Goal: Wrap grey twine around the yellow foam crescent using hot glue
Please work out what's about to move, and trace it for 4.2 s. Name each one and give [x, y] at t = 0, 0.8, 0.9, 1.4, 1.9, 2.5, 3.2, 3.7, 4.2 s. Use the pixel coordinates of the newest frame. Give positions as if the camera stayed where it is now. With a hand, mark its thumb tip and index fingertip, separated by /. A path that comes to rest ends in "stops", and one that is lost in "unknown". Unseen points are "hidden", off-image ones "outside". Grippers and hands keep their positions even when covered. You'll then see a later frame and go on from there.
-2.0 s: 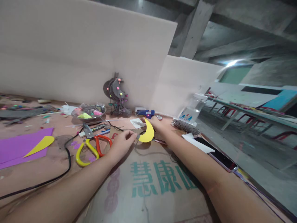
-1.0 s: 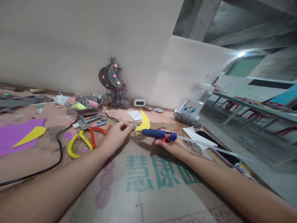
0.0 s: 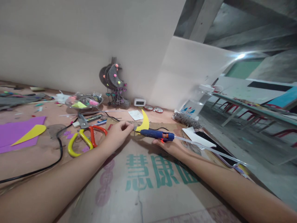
blue hot glue gun: [157, 134] [158, 133] [158, 133] [160, 133] [166, 127] [177, 119] [154, 103] [154, 109] [154, 109]
right hand: [152, 140]/[152, 137] [152, 138]/[156, 138] [153, 139]/[157, 139] [153, 137]/[159, 138] unknown

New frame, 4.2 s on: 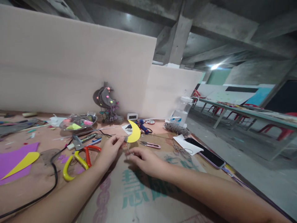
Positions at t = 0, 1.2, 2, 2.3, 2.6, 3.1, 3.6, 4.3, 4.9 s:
yellow foam crescent: [135, 133] [143, 145] [148, 148] [145, 144] [146, 149] [144, 141] [144, 141] [138, 135] [139, 132]
grey twine strand: [178, 151] [140, 135] [141, 136] [139, 136] [138, 143] [134, 143] [134, 143] [173, 149] [173, 149]
left hand: [125, 137]/[123, 144] [131, 145]/[129, 149] [132, 147]/[131, 151] [130, 145]/[130, 149] [132, 147]/[132, 151] [130, 143]/[129, 148] [129, 143]/[129, 148] [126, 138]/[125, 143] [128, 139]/[128, 139]
right hand: [130, 158]/[125, 157] [144, 133]/[145, 135] [145, 131]/[144, 132] [147, 122]/[143, 125] [144, 140]/[142, 140] [138, 141]/[133, 134] [134, 142]/[135, 144] [143, 133]/[138, 134] [136, 139]/[138, 145]

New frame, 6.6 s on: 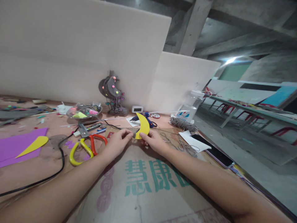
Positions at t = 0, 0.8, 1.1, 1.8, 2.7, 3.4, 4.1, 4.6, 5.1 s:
yellow foam crescent: [144, 126] [143, 126] [143, 133] [137, 149] [136, 149] [136, 149] [135, 148] [138, 148] [139, 149]
blue hot glue gun: [138, 117] [138, 117] [138, 117] [138, 117] [138, 117] [144, 113] [157, 132] [157, 130] [156, 132]
grey twine strand: [181, 144] [181, 144] [181, 144] [181, 144] [144, 138] stops
left hand: [133, 134]/[134, 135] [132, 131]/[132, 136] [134, 133]/[135, 133] [133, 134]/[133, 131] [133, 132]/[132, 136] [133, 132]/[132, 136] [132, 132]/[130, 137] [134, 132]/[132, 137] [140, 141]/[138, 143]
right hand: [140, 133]/[141, 140] [141, 135]/[139, 126] [139, 136]/[138, 136] [139, 135]/[137, 137] [152, 124]/[153, 117] [145, 119]/[147, 116] [154, 138]/[155, 140] [148, 136]/[146, 135] [147, 139]/[145, 138]

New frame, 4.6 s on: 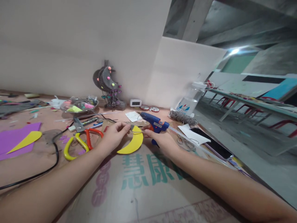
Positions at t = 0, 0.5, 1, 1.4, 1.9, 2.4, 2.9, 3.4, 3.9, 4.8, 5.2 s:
blue hot glue gun: [155, 123] [153, 126] [156, 125] [155, 124] [160, 121] [155, 129] [151, 131] stops
left hand: [131, 126]/[129, 131] [138, 135]/[136, 137] [121, 121]/[122, 124] [132, 126]/[132, 131] [131, 126]/[130, 131] [129, 125]/[128, 130] stops
right hand: [146, 130]/[144, 128] [145, 133]/[143, 132] [148, 131]/[147, 131] [147, 131]/[146, 130] [150, 127]/[148, 125] [150, 134]/[150, 136] [147, 135]/[149, 137] [146, 137]/[147, 136] stops

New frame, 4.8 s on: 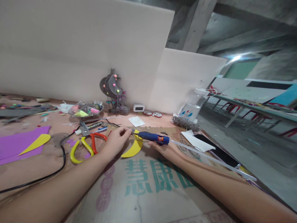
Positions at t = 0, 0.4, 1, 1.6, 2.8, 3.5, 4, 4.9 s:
yellow foam crescent: [136, 147] [136, 148] [137, 148] [138, 148] [138, 147] [138, 147] [140, 154] [141, 160]
blue hot glue gun: [154, 138] [154, 137] [155, 136] [155, 134] [145, 116] stops
left hand: [132, 130]/[131, 136] [132, 130]/[131, 135] [132, 130]/[131, 135] [133, 131]/[133, 135] [132, 131]/[132, 136] [133, 131]/[132, 136] [136, 136]/[136, 140] [139, 141]/[136, 146]
right hand: [148, 142]/[150, 141] [149, 141]/[149, 140] [149, 139]/[150, 141] [151, 137]/[153, 141] [151, 123]/[153, 119] [149, 138]/[148, 141] [150, 134]/[149, 136] [151, 135]/[150, 137]

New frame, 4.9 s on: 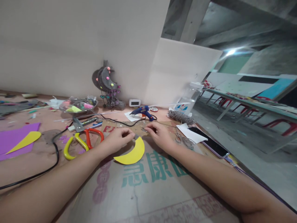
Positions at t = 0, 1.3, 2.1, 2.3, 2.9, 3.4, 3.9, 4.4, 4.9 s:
left hand: [135, 135]/[132, 140] [134, 131]/[134, 135] [135, 134]/[135, 137] [135, 134]/[135, 137] [136, 136]/[137, 138] [133, 130]/[133, 133] [134, 134]/[136, 126] [136, 134]/[137, 132] [136, 135]/[139, 131]
right hand: [146, 128]/[145, 131] [142, 133]/[143, 139] [141, 136]/[137, 130] [141, 135]/[140, 135] [141, 135]/[141, 136] [145, 128]/[144, 131] [142, 133]/[142, 138] stops

